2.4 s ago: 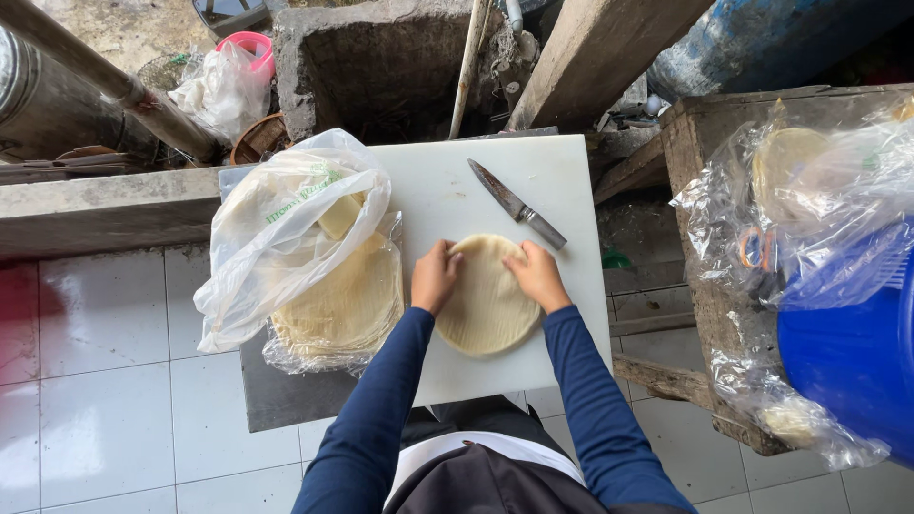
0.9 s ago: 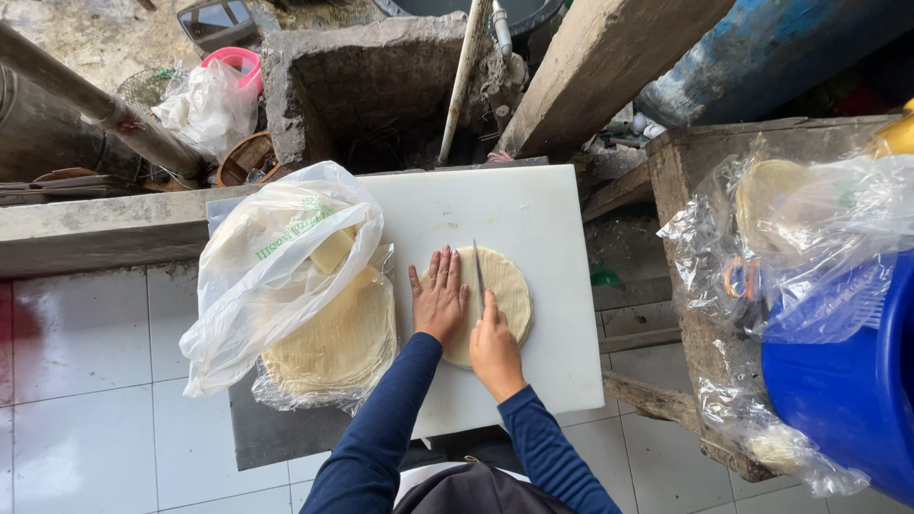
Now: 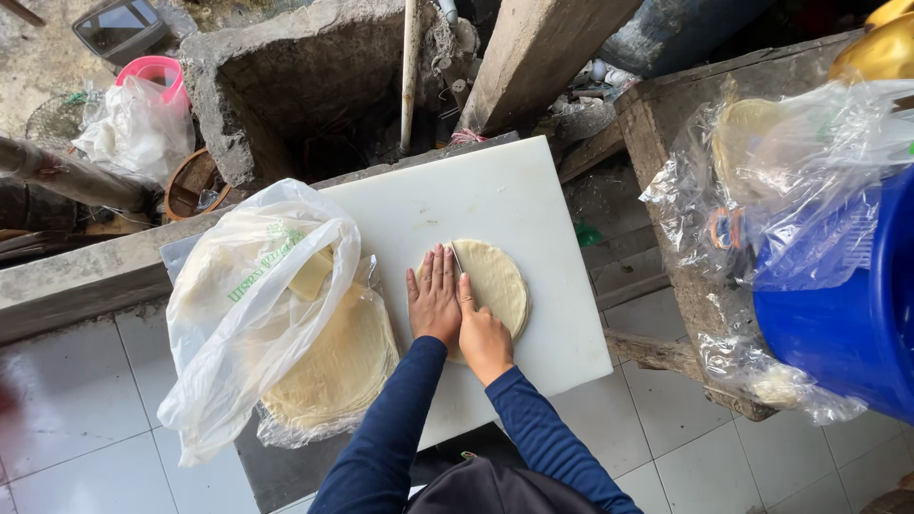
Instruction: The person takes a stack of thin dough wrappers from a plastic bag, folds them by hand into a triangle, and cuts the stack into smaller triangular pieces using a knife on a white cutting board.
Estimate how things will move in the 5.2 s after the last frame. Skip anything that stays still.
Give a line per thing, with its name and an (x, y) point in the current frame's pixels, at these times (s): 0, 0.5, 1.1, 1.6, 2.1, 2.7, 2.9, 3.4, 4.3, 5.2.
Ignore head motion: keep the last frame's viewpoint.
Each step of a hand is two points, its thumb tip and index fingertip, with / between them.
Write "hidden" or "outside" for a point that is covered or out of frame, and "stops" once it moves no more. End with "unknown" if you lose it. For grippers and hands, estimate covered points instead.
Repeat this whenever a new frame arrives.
kitchen knife: (466, 286) (469, 290) (468, 288) (467, 284) (468, 300) (475, 299) (477, 311) (492, 370) (464, 288) (464, 279)
left hand: (459, 281)/(444, 249) (456, 281)/(442, 248) (459, 276)/(446, 243) (455, 273)/(442, 240) (455, 271)/(442, 239) (470, 243)/(470, 213) (469, 241)/(471, 212) (466, 246)/(468, 216) (442, 268)/(431, 237) (447, 267)/(432, 237)
right hand: (471, 317)/(467, 275) (481, 332)/(476, 282) (477, 334)/(478, 285) (481, 326)/(478, 279) (483, 351)/(481, 299) (490, 352)/(486, 301) (494, 367)/(490, 314) (507, 424)/(503, 374) (472, 318)/(467, 276) (470, 311)/(466, 267)

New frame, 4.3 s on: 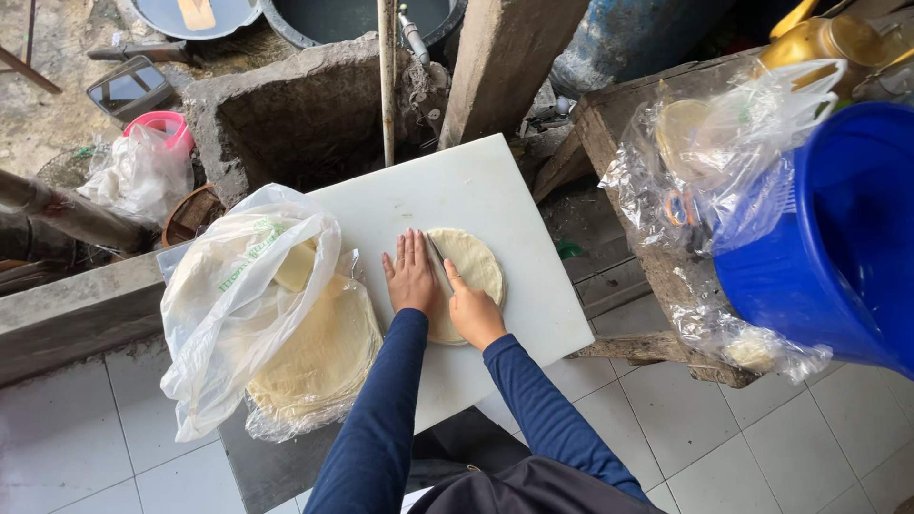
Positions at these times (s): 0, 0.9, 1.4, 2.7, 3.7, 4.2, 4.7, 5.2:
kitchen knife: (447, 273) (445, 261) (463, 293) (550, 311) (532, 249) stops
stack of thin dough wrappers: (450, 286) (450, 286) (450, 286) (450, 286) (457, 303) (476, 295) (472, 295) (485, 296)
left hand: (427, 259)/(415, 231) (431, 256)/(416, 229) (433, 250)/(420, 221) (427, 240)/(401, 215) (441, 274)/(430, 262) (447, 359)/(462, 348) (452, 414)/(468, 396) (446, 418)/(460, 393)
right hand: (456, 296)/(449, 257) (454, 292)/(448, 251) (480, 344)/(470, 298) (556, 353)/(556, 317) (450, 265)/(457, 231) (457, 260)/(457, 241) (457, 261)/(460, 240) (482, 262)/(489, 250)

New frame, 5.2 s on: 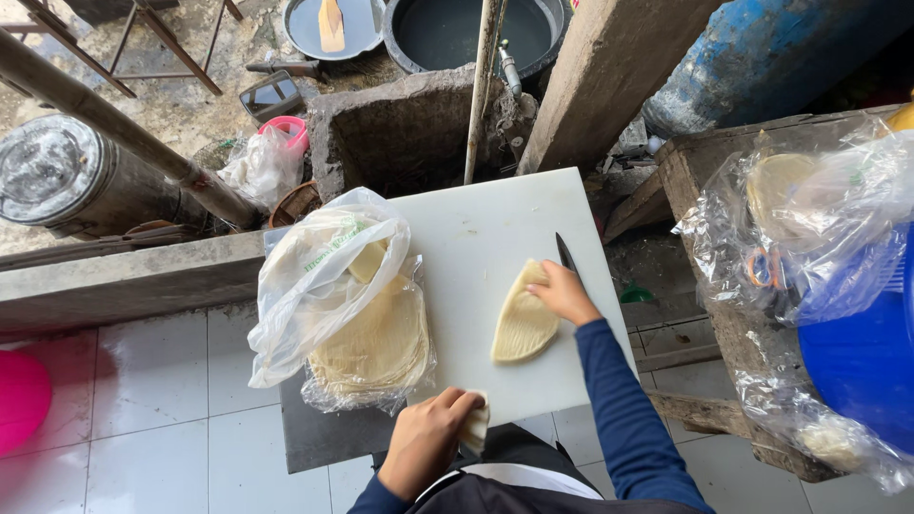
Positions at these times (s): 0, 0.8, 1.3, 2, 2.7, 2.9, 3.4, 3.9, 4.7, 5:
kitchen knife: (568, 263) (568, 263) (568, 263) (568, 263) (568, 263) (568, 263) (576, 289) (566, 306) (535, 345) (542, 341)
stack of thin dough wrappers: (523, 318) (553, 326) (509, 333) (508, 332) (511, 333) (514, 333) (514, 333) (509, 333) (505, 333) (501, 331)
left hand: (461, 425)/(478, 404) (483, 325)/(479, 316) (465, 328)/(473, 321) (504, 352)/(477, 318) (485, 315)/(485, 306) (500, 314)/(495, 300) (508, 327)/(494, 304) (497, 331)/(475, 311) (478, 323)/(468, 307) (532, 366)/(505, 309)
right hand: (527, 286)/(535, 275) (603, 311)/(606, 302) (532, 315)/(535, 306) (537, 313)/(550, 305) (530, 320)/(560, 294) (526, 372)/(518, 304) (568, 312)/(594, 289) (540, 327)/(560, 335) (538, 370)/(543, 369) (548, 364)/(555, 358)

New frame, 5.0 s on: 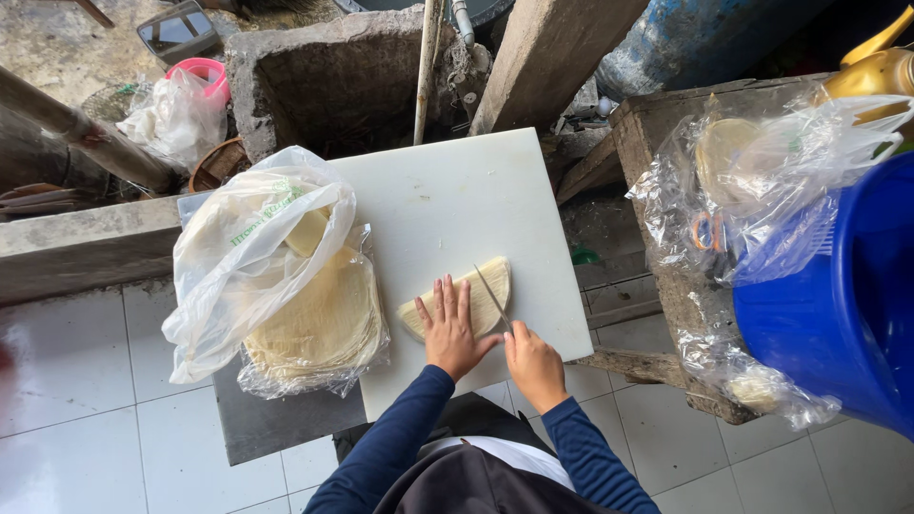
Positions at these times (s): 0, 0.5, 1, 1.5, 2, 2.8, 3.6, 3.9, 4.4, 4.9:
left hand: (492, 337)/(464, 281) (490, 342)/(461, 269) (486, 332)/(454, 275) (471, 295)/(447, 264) (464, 276)/(447, 250) stops

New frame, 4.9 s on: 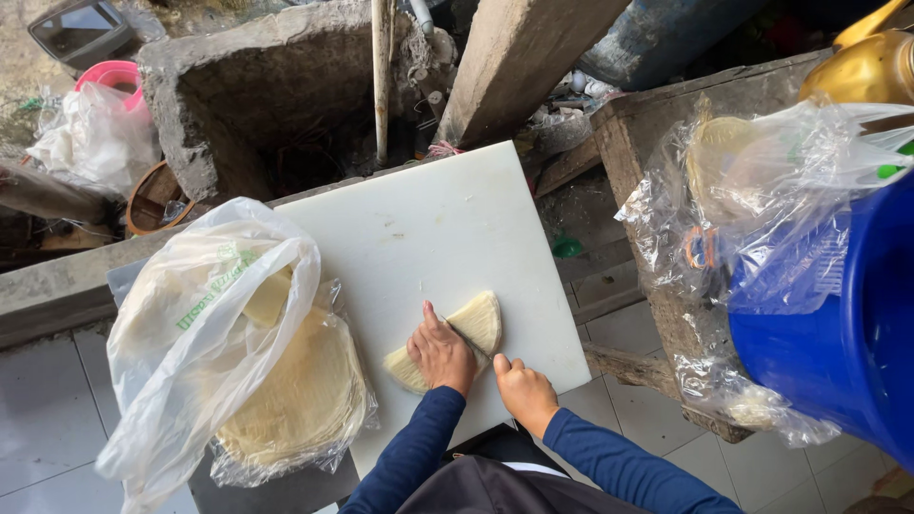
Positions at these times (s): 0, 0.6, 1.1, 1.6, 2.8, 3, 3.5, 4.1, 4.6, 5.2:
kitchen knife: (484, 354) (490, 354) (485, 350) (487, 350) (550, 389) (516, 362) (496, 353) (528, 409) (484, 410) (461, 395)
stack of thin dough wrappers: (450, 344) (450, 344) (450, 344) (450, 344) (450, 344) (450, 344) (450, 344) (456, 346) (456, 365) (467, 358)
left hand: (449, 330)/(424, 305) (454, 330)/(427, 306) (453, 330)/(427, 304) (453, 328)/(432, 304) (455, 331)/(435, 306) (458, 330)/(432, 309) (456, 333)/(430, 311) (441, 357)/(418, 328) (437, 381)/(405, 352) (439, 350)/(424, 328)
right hand: (509, 372)/(508, 368) (513, 373)/(513, 369) (507, 371)/(506, 364) (505, 366)/(506, 363) (552, 407)/(560, 409) (531, 383)/(539, 384) (522, 378)/(520, 370) (538, 442)/(546, 442) (489, 435)/(500, 433) (467, 425)/(478, 416)

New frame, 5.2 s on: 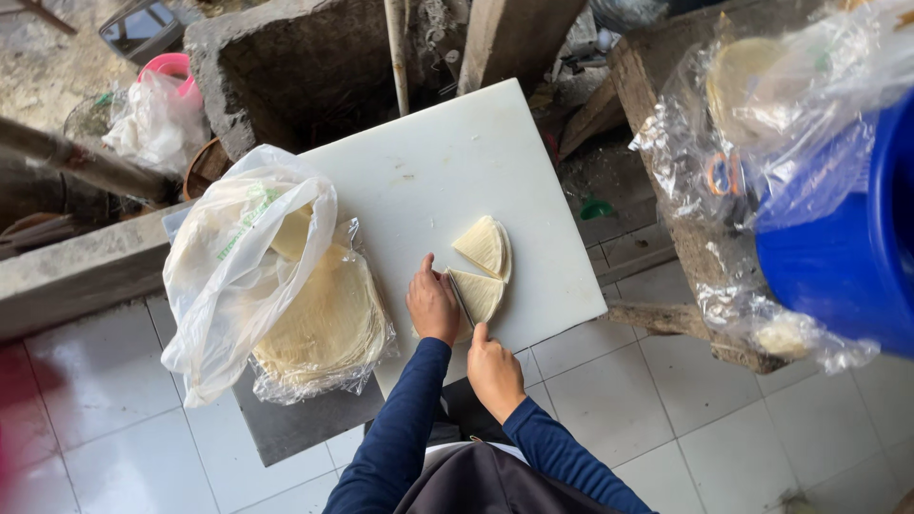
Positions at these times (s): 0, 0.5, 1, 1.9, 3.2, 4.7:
kitchen knife: (467, 317) (458, 311) (455, 310) (465, 319) (460, 320) (452, 304)
right hand: (473, 344)/(483, 336) (466, 339)/(470, 336) (461, 332)/(465, 330) (475, 350)/(477, 346) (468, 350)/(472, 347) (456, 331)/(467, 326)

